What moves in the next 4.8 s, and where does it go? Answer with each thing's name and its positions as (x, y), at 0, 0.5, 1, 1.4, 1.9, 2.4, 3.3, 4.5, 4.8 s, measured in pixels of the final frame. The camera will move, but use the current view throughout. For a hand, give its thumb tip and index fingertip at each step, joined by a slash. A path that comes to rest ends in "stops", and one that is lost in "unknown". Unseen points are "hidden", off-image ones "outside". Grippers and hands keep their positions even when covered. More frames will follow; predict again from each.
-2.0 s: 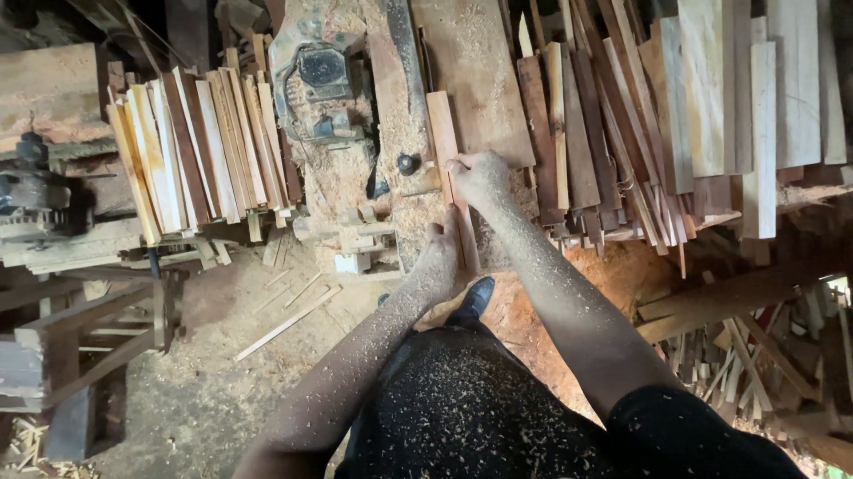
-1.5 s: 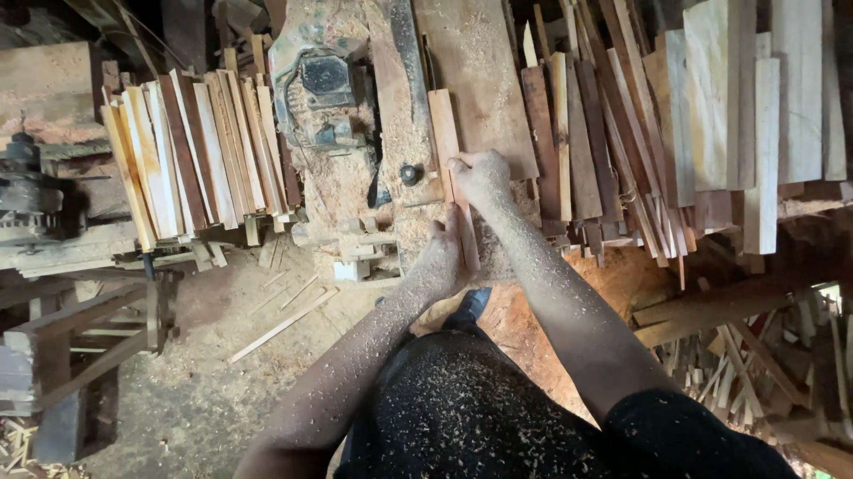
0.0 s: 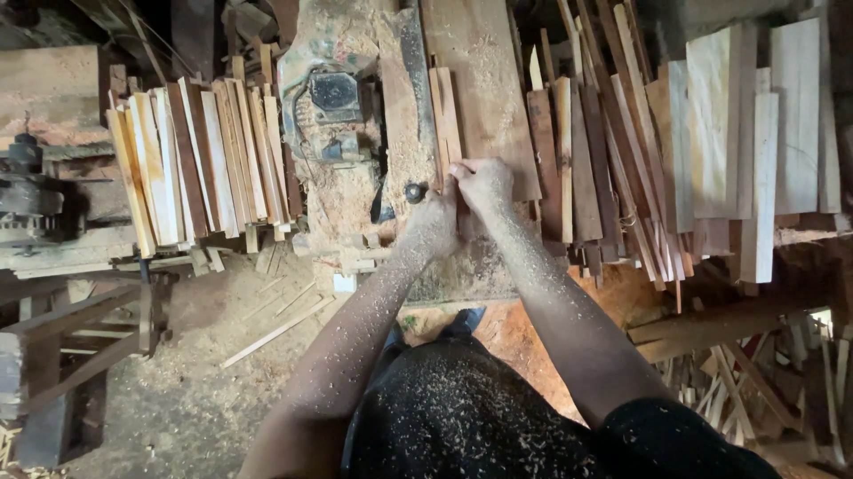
pinkish wood strip / bunch of strips: (449, 149) (447, 131) (460, 215) (519, 206) (519, 184) (480, 221) (483, 212) (489, 201) (489, 201)
pink wood strip: hidden hidden hidden hidden hidden (509, 167) (526, 189) stops
left hand: (464, 244)/(447, 179) (463, 219)/(446, 159) (480, 296)/(460, 261) (513, 259)/(514, 240) (512, 242)/(500, 227) (494, 269)/(489, 259) (488, 267)/(484, 248) (411, 201)/(408, 200) (429, 226)/(400, 202)
right hand: (450, 165)/(455, 163) (445, 148)/(454, 146) (456, 248)/(466, 243) (510, 214)/(515, 219) (515, 209)/(530, 210) (497, 177)/(504, 171) (462, 206)/(465, 202) (443, 191)/(443, 183) (431, 197)/(436, 188)

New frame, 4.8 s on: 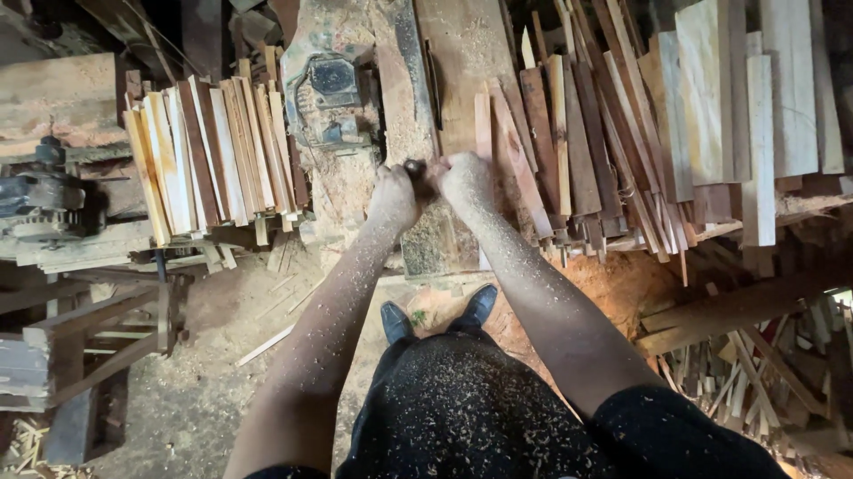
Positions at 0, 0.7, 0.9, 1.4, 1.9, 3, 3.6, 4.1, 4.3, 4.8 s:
pinkish wood strip / bunch of strips: (484, 176) (484, 176) (484, 176) (484, 176) (484, 176) (452, 195) (451, 188) (450, 183) (449, 180) (449, 161)
left hand: (428, 205)/(399, 182) (426, 205)/(400, 182) (432, 167)/(396, 172) (420, 175)/(420, 169) (416, 173)/(416, 171) (469, 295)/(452, 231) (465, 281)/(453, 221) (464, 275)/(451, 213) (461, 270)/(451, 211) (468, 250)/(450, 190)
right hand: (427, 173)/(433, 166) (431, 170)/(434, 165) (435, 177)/(441, 174) (438, 173)/(432, 164) (441, 165)/(439, 168) (443, 193)/(446, 189) (438, 188)/(448, 186) (434, 181)/(448, 180) (430, 180)/(443, 180) (432, 155)/(446, 154)

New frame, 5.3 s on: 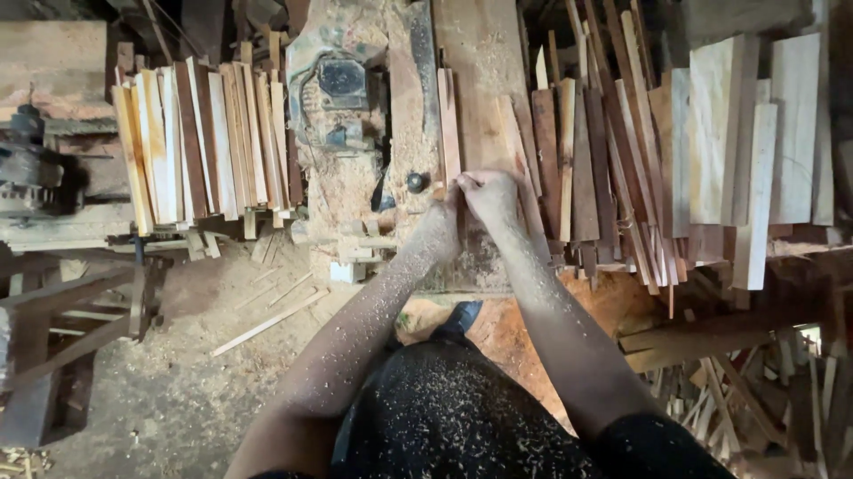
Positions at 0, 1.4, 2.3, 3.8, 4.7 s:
pinkish wood strip / bunch of strips: (450, 153) (478, 216) (454, 209) (454, 176) (449, 137)
left hand: (461, 240)/(455, 192) (457, 225)/(464, 244) (471, 316)/(453, 286) (452, 259)/(455, 245) (456, 224)/(449, 169)
right hand: (457, 177)/(461, 175) (451, 199)/(471, 177) (451, 202)/(459, 196) (451, 162)/(458, 159) (451, 154)/(456, 153)

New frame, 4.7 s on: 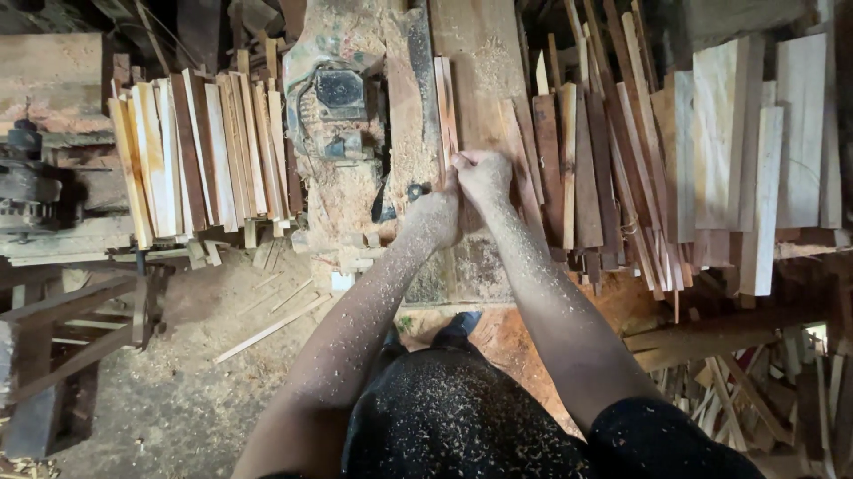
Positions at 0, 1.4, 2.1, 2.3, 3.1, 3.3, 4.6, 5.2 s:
pinkish wood strip / bunch of strips: (449, 140) (516, 193) (517, 186) (513, 186) (509, 193) (513, 186) (542, 177) (546, 179)
yellowish wood strip: (568, 165) (573, 162) (555, 173) (613, 153) (632, 154) stops
reddish-brown slat: (548, 169) (548, 169) (548, 169) (548, 169) (548, 169) (548, 169) (624, 153) (645, 157)
left hand: (458, 229)/(450, 173) (538, 242)/(524, 241) (531, 236)/(526, 231) (527, 239)/(516, 233) (500, 223)/(518, 229) (554, 232)/(531, 234) (562, 232)/(541, 224) (567, 233)/(547, 229)
right hand: (451, 157)/(456, 156) (548, 210)/(571, 200) (551, 219)/(548, 210) (570, 199)/(580, 201) (534, 214)/(525, 218) (537, 227)/(525, 238) (553, 218)/(562, 218) (554, 267)/(558, 256)

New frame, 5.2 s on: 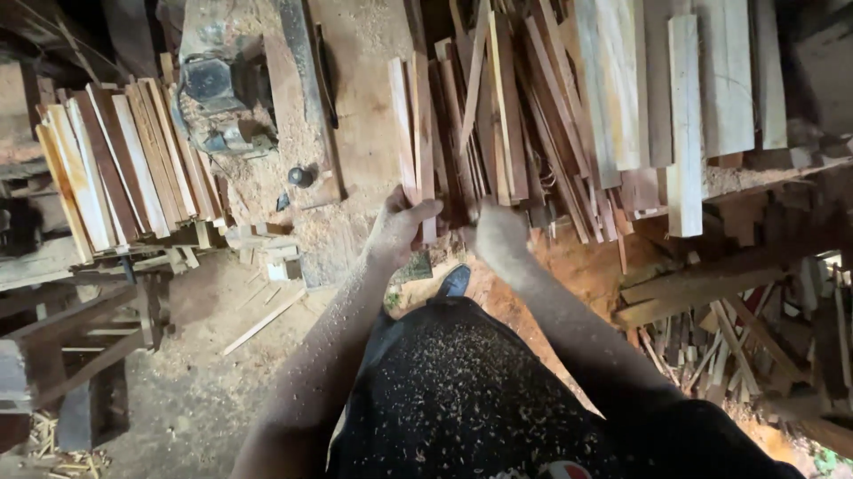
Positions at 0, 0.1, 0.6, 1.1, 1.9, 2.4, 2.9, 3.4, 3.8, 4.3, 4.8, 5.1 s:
pinkish wood strip / bunch of strips: (416, 146) (414, 146) (410, 147) (412, 147) (412, 149) (406, 144) (401, 145) (400, 146) (407, 145) (405, 148) (400, 153) (399, 154)
pale wood strip: (457, 126) (457, 126) (457, 126) (457, 126) (463, 128) (425, 144) (417, 145) (416, 147) (424, 146) (420, 148) (417, 153) hidden
pale pink wood strip: hidden hidden hidden hidden hidden (459, 124) (464, 118) (459, 124) (460, 126) (458, 151) (462, 130) (416, 148)
left hand: (445, 201)/(430, 199) (440, 201)/(425, 198) (436, 201)/(420, 198) (440, 200)/(427, 196) (443, 202)/(428, 198) (445, 210)/(423, 192) (425, 207)/(408, 189) (428, 206)/(420, 196) (436, 205)/(425, 192) (433, 208)/(419, 194) (429, 209)/(419, 198) (440, 205)/(424, 187)
right hand: (469, 235)/(475, 223) (465, 231)/(472, 215) (494, 193)/(496, 197) (481, 191)/(484, 187) (479, 208)/(484, 192) (457, 214)/(460, 210) (470, 206)/(475, 199) (466, 200)/(477, 194) (474, 221)/(478, 221) (477, 218)/(481, 216) (487, 217)/(483, 230) (441, 225)/(443, 252)

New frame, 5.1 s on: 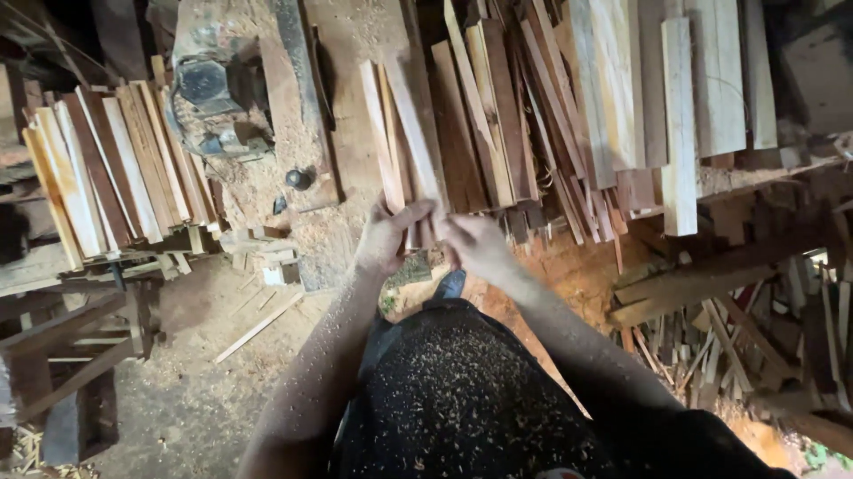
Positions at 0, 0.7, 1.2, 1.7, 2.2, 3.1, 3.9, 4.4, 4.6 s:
pinkish wood strip / bunch of strips: (397, 153) (389, 160) (391, 155) (394, 151) (396, 154) (386, 160) (78, 187) (42, 171) (53, 162)
tan wood slat: hidden (456, 120) (466, 96) (457, 103) (457, 103) hidden hidden hidden hidden
left hand: (439, 204)/(423, 186) (408, 221)/(388, 195) (405, 213)/(388, 192) (407, 218)/(390, 197) (411, 210)/(394, 191) (432, 229)/(406, 187) (114, 247)/(96, 228) (91, 217)/(55, 194) (112, 223)/(76, 200)
right hand: (440, 224)/(442, 252) (481, 196)/(485, 190) (480, 160)/(502, 146) (467, 210)/(476, 217) (450, 243)/(469, 209) (402, 191)/(410, 200) (117, 228)/(125, 226) (47, 217)/(77, 196) (77, 222)/(95, 200)

